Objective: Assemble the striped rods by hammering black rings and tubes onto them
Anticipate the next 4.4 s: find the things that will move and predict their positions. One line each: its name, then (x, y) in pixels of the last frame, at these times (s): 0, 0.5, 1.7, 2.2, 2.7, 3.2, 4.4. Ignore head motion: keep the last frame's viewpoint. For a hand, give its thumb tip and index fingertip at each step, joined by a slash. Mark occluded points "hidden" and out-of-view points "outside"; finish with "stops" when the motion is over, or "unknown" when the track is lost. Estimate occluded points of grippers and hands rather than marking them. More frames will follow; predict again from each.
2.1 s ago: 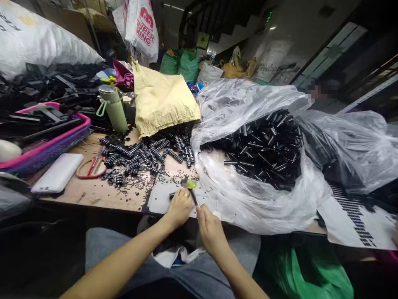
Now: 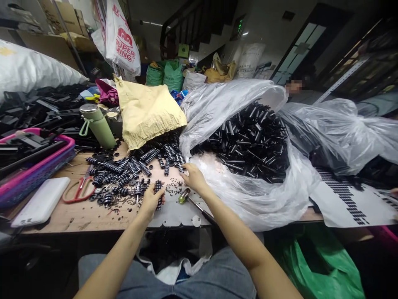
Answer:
small hammer with yellow-green head: (204, 213) (204, 213) (202, 200) (218, 199) (218, 199) (218, 199) (212, 231)
striped rod: (158, 189) (161, 190) (188, 213) (181, 200) (177, 209) (177, 213) (183, 204)
black tube: hidden (226, 162) (195, 208) (191, 206) (188, 209) (180, 212) (186, 203)
left hand: (167, 187)/(163, 183) (172, 188)/(169, 185) (182, 213)/(185, 215) (192, 204)/(189, 207) (181, 192)/(184, 188) (182, 194)/(185, 196) (176, 208)/(185, 202)
right hand: (182, 173)/(182, 167) (225, 163)/(224, 167) (203, 204)/(202, 196) (190, 220)/(198, 185) (180, 228)/(193, 186) (179, 230)/(181, 191) (205, 233)/(215, 240)

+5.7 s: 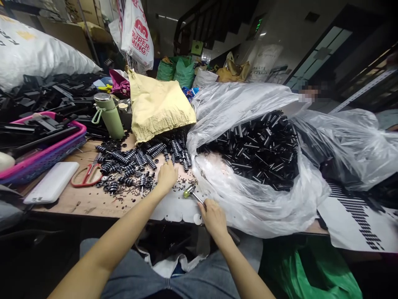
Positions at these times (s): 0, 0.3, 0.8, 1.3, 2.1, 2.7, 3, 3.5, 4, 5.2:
small hammer with yellow-green head: (200, 202) (214, 214) (214, 214) (214, 214) (214, 214) (214, 214) (214, 214) (209, 204) (204, 204) (208, 214)
striped rod: hidden (167, 170) (178, 185) (182, 179) (176, 204) (174, 208) (181, 196) (181, 198) (179, 198) hidden
black tube: hidden hidden (226, 166) (193, 188) (181, 202) (177, 206) (184, 194) (184, 198) (184, 198) hidden
left hand: (176, 170)/(173, 166) (171, 171)/(170, 169) (183, 184)/(181, 177) (193, 179)/(187, 184) (182, 183)/(185, 186) (180, 188)/(184, 193) (177, 202)/(183, 189) (171, 200)/(183, 193) (182, 211)/(186, 197) (155, 164)/(158, 165)
right hand: (200, 203)/(204, 208) (237, 173)/(237, 174) (236, 166)/(234, 166) (188, 191)/(192, 169) (174, 225)/(183, 182) (171, 224)/(180, 187) (182, 210)/(187, 187) (209, 208)/(212, 211) (207, 215)/(206, 224) (224, 190)/(225, 169)

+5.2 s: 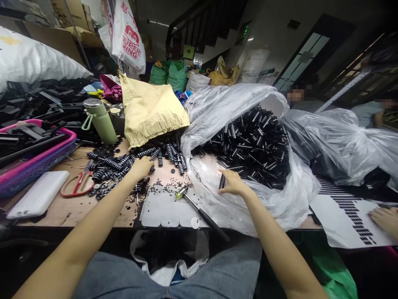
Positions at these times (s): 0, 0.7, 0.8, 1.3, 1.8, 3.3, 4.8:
small hammer with yellow-green head: (201, 213) (201, 213) (201, 213) (201, 213) (201, 213) (179, 203) (192, 205)
black tube: (222, 182) (186, 197) (184, 195) (179, 211) (169, 211) hidden hidden
striped rod: (150, 166) (180, 196) (178, 193) (169, 204) (166, 212) (148, 206) hidden
left hand: (150, 168)/(153, 169) (183, 196)/(184, 195) (183, 197)/(182, 187) (173, 188)/(178, 184) (173, 192)/(176, 191) (172, 215)/(168, 196) (150, 168)/(150, 165)
right hand: (220, 191)/(220, 170) (190, 183)/(176, 192) (188, 185)/(182, 186) (173, 236)/(181, 186) (167, 229)/(172, 188) (186, 212)/(185, 219) (185, 158)/(184, 158)

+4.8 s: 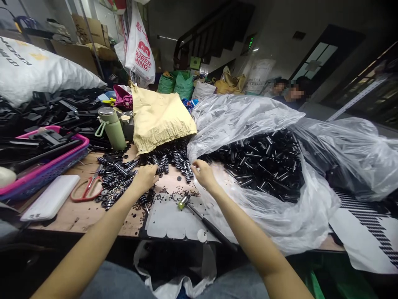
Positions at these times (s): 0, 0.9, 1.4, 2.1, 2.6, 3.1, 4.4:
striped rod: (157, 171) (157, 196) (175, 212) (176, 223) (181, 216) (167, 219) hidden
black tube: (194, 166) (168, 197) (188, 213) (179, 221) (185, 215) (170, 218) hidden
white sack with handles: (175, 270) (175, 270) (175, 270) (175, 270) (175, 270) (175, 270) (173, 280)
left hand: (156, 175)/(157, 172) (170, 194)/(165, 196) (181, 196)/(185, 193) (182, 203)/(186, 205) (174, 220)/(184, 213) (193, 238)/(187, 213) (163, 290)/(163, 283)
right hand: (192, 166)/(191, 166) (169, 199)/(171, 201) (181, 238)/(191, 192) (174, 241)/(183, 200) (208, 223)/(211, 226) (208, 238)/(205, 246) (192, 284)/(190, 284)

